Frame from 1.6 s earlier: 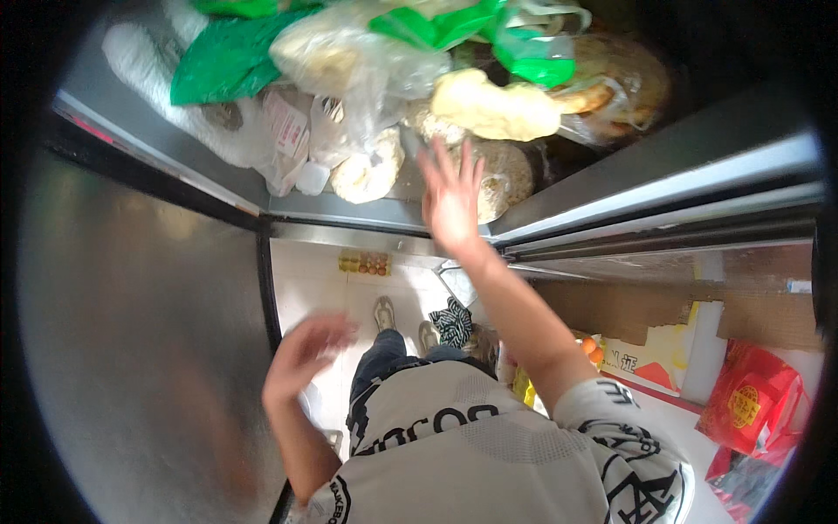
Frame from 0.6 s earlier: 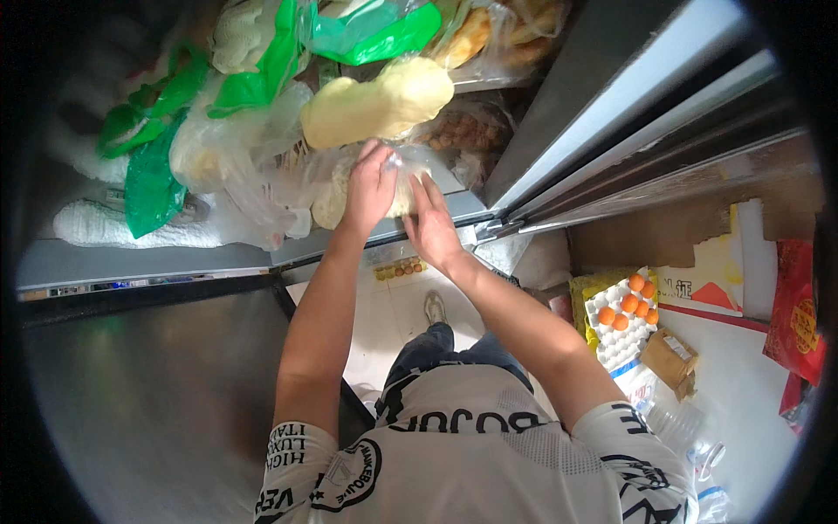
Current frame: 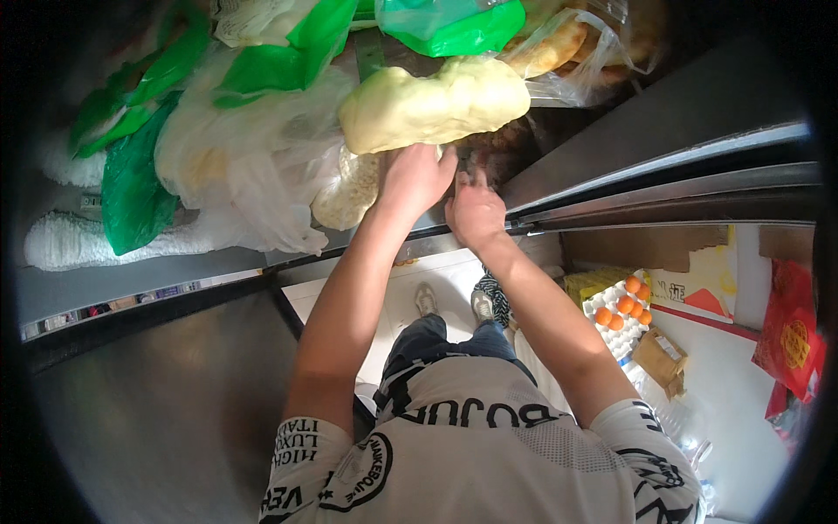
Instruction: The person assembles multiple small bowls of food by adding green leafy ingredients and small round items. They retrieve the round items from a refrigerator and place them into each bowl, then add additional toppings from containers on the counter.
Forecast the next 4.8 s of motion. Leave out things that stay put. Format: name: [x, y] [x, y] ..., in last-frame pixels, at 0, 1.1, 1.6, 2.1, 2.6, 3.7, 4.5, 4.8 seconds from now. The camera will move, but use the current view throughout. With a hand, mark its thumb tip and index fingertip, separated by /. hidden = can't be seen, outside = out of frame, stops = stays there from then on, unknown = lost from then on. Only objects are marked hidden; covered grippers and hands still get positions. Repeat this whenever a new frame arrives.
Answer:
clear bag of pale noodles: [357, 177] [357, 177] [402, 176] [367, 180] stops
clear bag of fried meatballs: [487, 155] [475, 153] [467, 147] [480, 159] [482, 153] [481, 152] [491, 145] [491, 145]
left hand: [449, 151]/[441, 122] [443, 145]/[433, 131] [373, 150]/[371, 142] [437, 146]/[443, 132] [463, 157]/[465, 137] [468, 173]/[476, 152] [414, 146]/[439, 135] [404, 152]/[432, 132]
right hand: [458, 201]/[463, 182] [467, 200]/[463, 185] [442, 152]/[443, 148] [431, 146]/[434, 114] [458, 184]/[472, 149] [464, 209]/[460, 190] [459, 187]/[462, 151] [455, 192]/[466, 154]

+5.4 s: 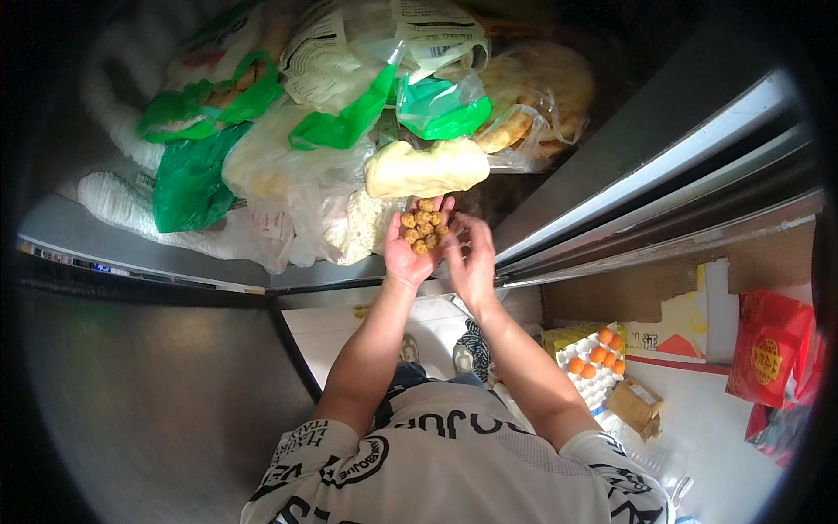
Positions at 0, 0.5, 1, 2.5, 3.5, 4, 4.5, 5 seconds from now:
clear bag of fried meatballs: [471, 204] [456, 215] [454, 205] hidden hidden hidden hidden hidden
handful of fried meatballs: [423, 227] [388, 258] [404, 282] outside outside outside outside outside
left hand: [397, 212]/[420, 195] [358, 244]/[385, 216] [372, 266]/[402, 232] outside outside outside outside outside
right hand: [448, 239]/[457, 219] [435, 222]/[435, 211] [438, 226]/[437, 219] outside outside outside outside outside

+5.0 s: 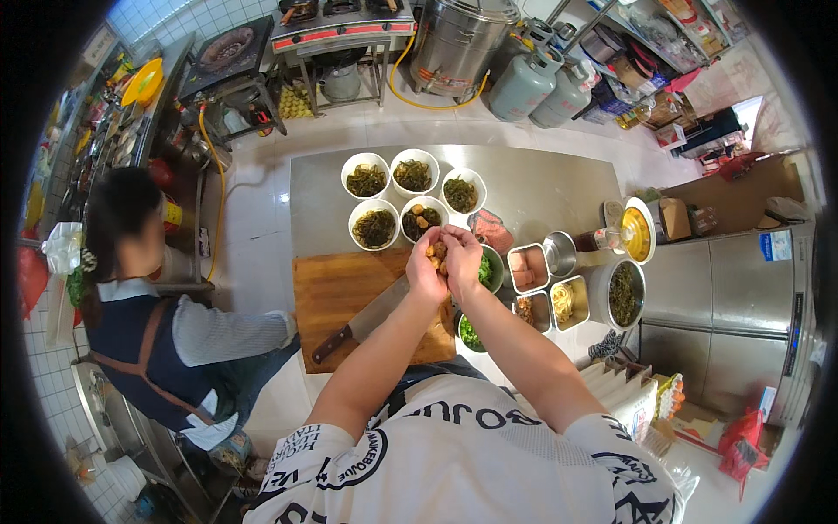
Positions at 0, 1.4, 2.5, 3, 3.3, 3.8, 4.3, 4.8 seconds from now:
handful of fried meatballs: [437, 253] [379, 263] [384, 261] [406, 274] [407, 269] [466, 200] stops
left hand: [424, 236]/[437, 227] [366, 252]/[372, 242] [366, 247]/[381, 234] [391, 255]/[410, 251] [395, 245]/[411, 247] [451, 177]/[447, 184] [409, 254]/[434, 256] [407, 285]/[424, 283]
right hand: [446, 235]/[444, 228] [384, 202]/[380, 199] [387, 231]/[379, 215] [413, 233]/[411, 227] [440, 169]/[440, 169] [517, 257]/[508, 257] [437, 287]/[434, 266] [409, 299]/[403, 286]

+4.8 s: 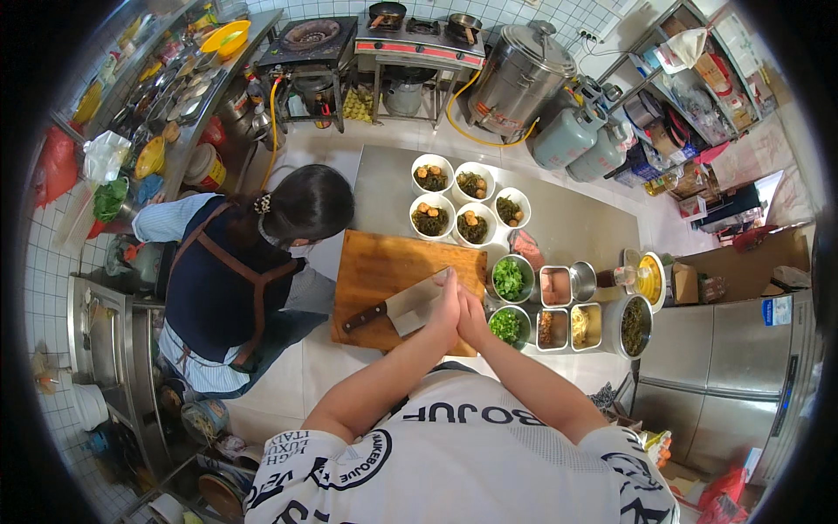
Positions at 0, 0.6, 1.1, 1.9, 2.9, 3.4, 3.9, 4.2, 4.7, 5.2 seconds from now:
cleaver with dark wooden handle: [409, 307] [409, 307] [409, 307] [420, 297] [452, 300] stops
left hand: [452, 275]/[464, 280] [401, 324]/[402, 301] [367, 471]/[364, 470] [341, 462]/[340, 463] [356, 463]/[358, 463] [296, 466]/[305, 462] [281, 455]/[279, 453] [287, 448]/[279, 449] [207, 484]/[208, 481] [180, 507]/[186, 506]
right hand: [451, 288]/[446, 277] [504, 329]/[495, 319] [474, 362]/[468, 356] [375, 317]/[369, 308] [443, 328]/[430, 326] [426, 326]/[417, 310] [401, 359]/[407, 355] [425, 335]/[423, 315] [321, 349]/[309, 342] [365, 353]/[356, 341]

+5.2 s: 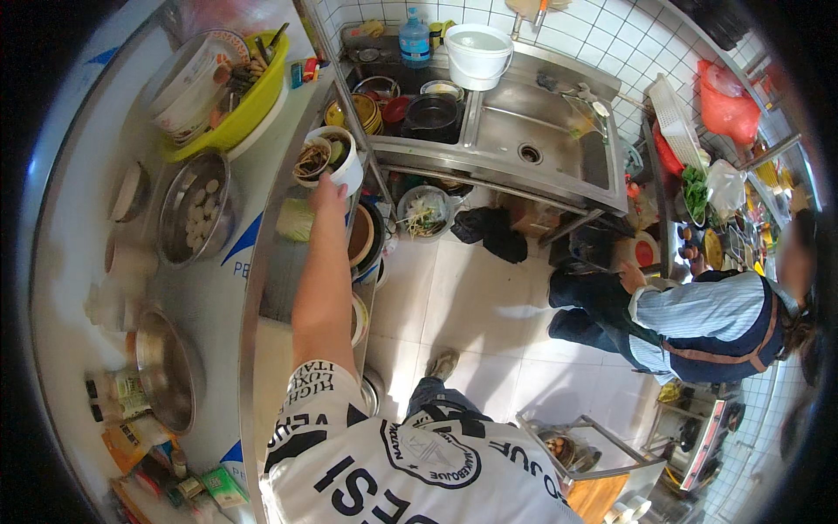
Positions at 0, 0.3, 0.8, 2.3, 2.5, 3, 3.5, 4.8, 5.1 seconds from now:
white tub of wood ear mushrooms: [334, 160] [332, 166] [390, 204] [428, 337] [420, 330] [522, 374] [595, 488] [595, 509] [597, 509]
small paper bowl of tan strips: [313, 160] [312, 161] [373, 192] [450, 308] [441, 298] [533, 392] [600, 509] [600, 522] [600, 522]
left hand: [329, 174]/[328, 181] [323, 177]/[329, 178] [367, 229]/[368, 227] [414, 351]/[410, 357] [403, 343]/[400, 351] [483, 368]/[483, 363] [578, 474]/[582, 468] [594, 490]/[588, 485] [601, 488]/[592, 483]
right hand: [543, 482]/[552, 474] [536, 486]/[545, 478] [543, 468]/[547, 463] [475, 295]/[483, 295] [465, 290]/[472, 290] [556, 399]/[560, 397] [600, 522]/[598, 522] outside [593, 499]/[599, 494]

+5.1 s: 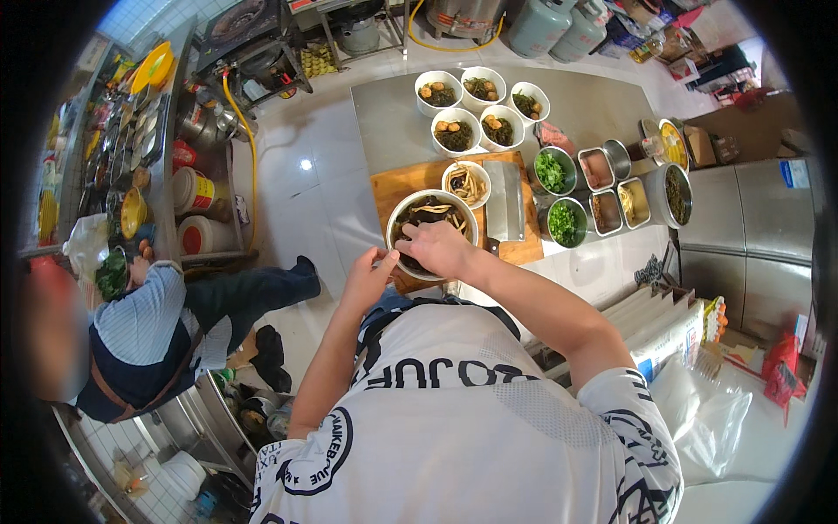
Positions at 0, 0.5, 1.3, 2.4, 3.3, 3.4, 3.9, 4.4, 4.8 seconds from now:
left hand: [396, 251]/[395, 261] [395, 249]/[392, 255] [406, 226]/[393, 229] [398, 245]/[385, 226] [406, 252]/[399, 234] [406, 253]/[399, 235] [418, 240]/[422, 229] [417, 227]/[416, 220] [419, 233]/[417, 224]
right hand: [415, 256]/[406, 248] [455, 222]/[451, 217] [436, 223]/[425, 215] [436, 242]/[423, 216] [444, 211]/[444, 206] [436, 220]/[438, 210] [456, 222]/[448, 216] [430, 235]/[431, 233] [438, 234]/[443, 230]

